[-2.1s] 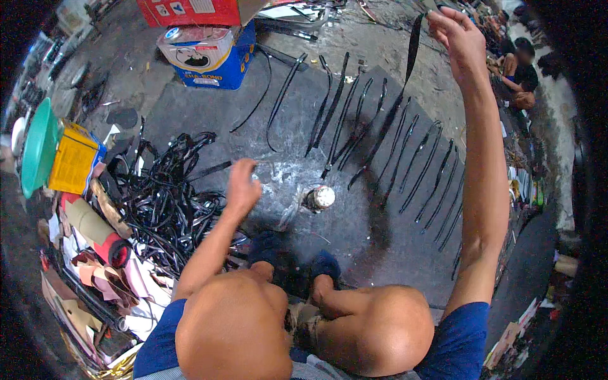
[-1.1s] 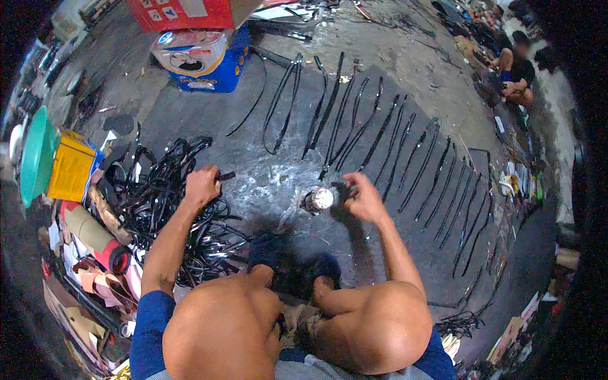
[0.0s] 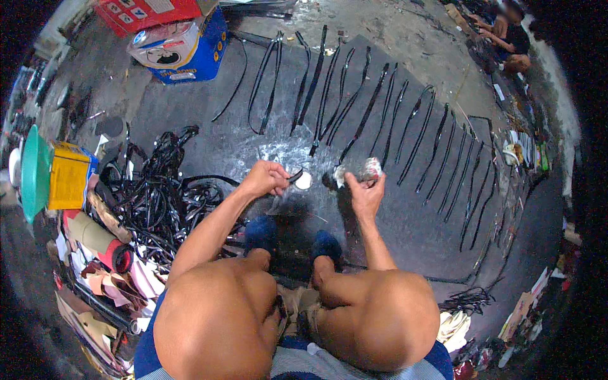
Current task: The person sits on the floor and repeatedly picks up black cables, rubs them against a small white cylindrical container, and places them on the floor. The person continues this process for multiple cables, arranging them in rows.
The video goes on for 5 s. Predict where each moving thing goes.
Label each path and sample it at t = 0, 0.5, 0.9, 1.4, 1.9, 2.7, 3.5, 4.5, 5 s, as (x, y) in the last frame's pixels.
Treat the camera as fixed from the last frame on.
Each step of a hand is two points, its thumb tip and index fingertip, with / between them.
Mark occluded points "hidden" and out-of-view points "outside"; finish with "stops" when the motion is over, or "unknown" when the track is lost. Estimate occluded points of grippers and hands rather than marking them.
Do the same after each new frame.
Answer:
small white cylindrical container: (359, 172) (310, 176) (307, 175) (306, 174) (310, 176) stops
black strip: (228, 181) (233, 180) (246, 178) (358, 171) (429, 109) (411, 103) stops
black strip: hidden hidden hidden hidden hidden (269, 202) (271, 210) (330, 208) (296, 203)
left hand: (286, 183)/(292, 178) (293, 180)/(295, 169) (308, 190)/(307, 168) (303, 186)/(301, 167) (303, 195)/(302, 159) (274, 224)/(270, 198) (270, 216)/(273, 204) (322, 205)/(322, 197) (280, 191)/(281, 187)
right hand: (346, 174)/(365, 169) (303, 188)/(319, 164) (315, 184)/(321, 173) (392, 173)/(406, 163) (498, 59)/(496, 53) (402, 134)/(401, 136) (360, 169)/(372, 167) (322, 210)/(327, 205) (287, 205)/(289, 192)

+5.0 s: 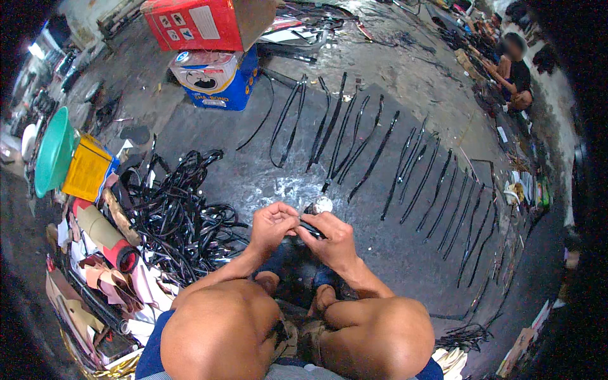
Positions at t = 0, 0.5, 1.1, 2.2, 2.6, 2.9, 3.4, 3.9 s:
black strip: (310, 228) (319, 223) (273, 202) (290, 225) (283, 219) (271, 200) (287, 220) (287, 220)
black strip: (266, 116) (266, 116) (266, 116) (266, 116) (259, 114) (251, 140) (276, 202) (284, 199)
left hand: (296, 217)/(296, 214) (298, 206)/(301, 205) (214, 158)/(217, 155) (238, 162)/(231, 156) (238, 148)/(236, 145) (240, 186)/(240, 181) (265, 218)/(265, 207) (274, 206)/(273, 204)
right hand: (301, 229)/(305, 217) (305, 216)/(309, 209) (324, 242)/(327, 237) (348, 271)/(358, 276) (337, 252)/(342, 250) (283, 222)/(282, 201) (274, 225)/(274, 210) (287, 222)/(287, 212)

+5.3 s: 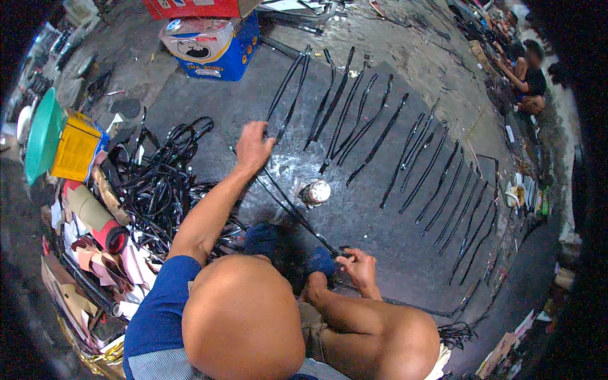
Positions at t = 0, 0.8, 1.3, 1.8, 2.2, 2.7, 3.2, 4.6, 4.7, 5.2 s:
black strip: (296, 211) (262, 178) stops
black strip: (294, 99) (290, 53) (396, 125) (387, 145) (428, 240) (378, 211) (346, 198) (308, 223) (308, 223) hidden
black strip: (279, 93) (279, 93) (263, 151) (305, 229) hidden hidden hidden (291, 162) (292, 157) (354, 229)
left hand: (271, 139)/(263, 128) (255, 48)/(259, 41) unknown
right hand: (341, 259)/(345, 253) (362, 195)/(367, 182) (310, 234)/(291, 161) (441, 281)/(452, 226) (425, 200)/(439, 181) (362, 200)/(374, 189) (346, 204)/(352, 197) (336, 242)/(341, 233) (347, 226)/(349, 217) (368, 185)/(361, 172)

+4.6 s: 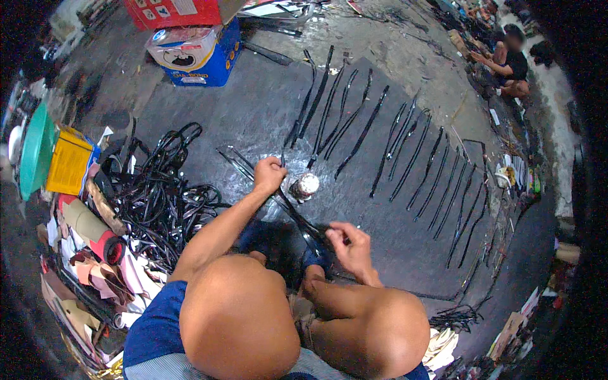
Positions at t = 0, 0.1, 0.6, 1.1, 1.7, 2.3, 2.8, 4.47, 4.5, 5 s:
black strip: (283, 161) (284, 155) (348, 216) (346, 201) (331, 191) (326, 188) (281, 186) (284, 192) stops
black strip: (305, 99) (305, 99) (305, 99) (305, 99) (305, 99) (305, 99) (305, 99) (294, 106) (293, 109) (281, 113)
left hand: (286, 169)/(281, 165) (289, 167)/(286, 164) (334, 211)/(337, 196) (336, 184)/(336, 177) (317, 172)/(314, 166) (307, 163)/(308, 161) (217, 123)/(217, 125) (270, 158)/(268, 157) (270, 165)/(268, 164) (265, 169)/(252, 164)
right hand: (332, 233)/(336, 224) (341, 216)/(342, 207) (356, 169)/(349, 158) (362, 161)/(361, 156) (316, 190)/(325, 175) (320, 188)/(325, 180) (336, 245)/(338, 240) (310, 216)/(310, 198) (303, 211)/(302, 191) (305, 189)/(304, 178)

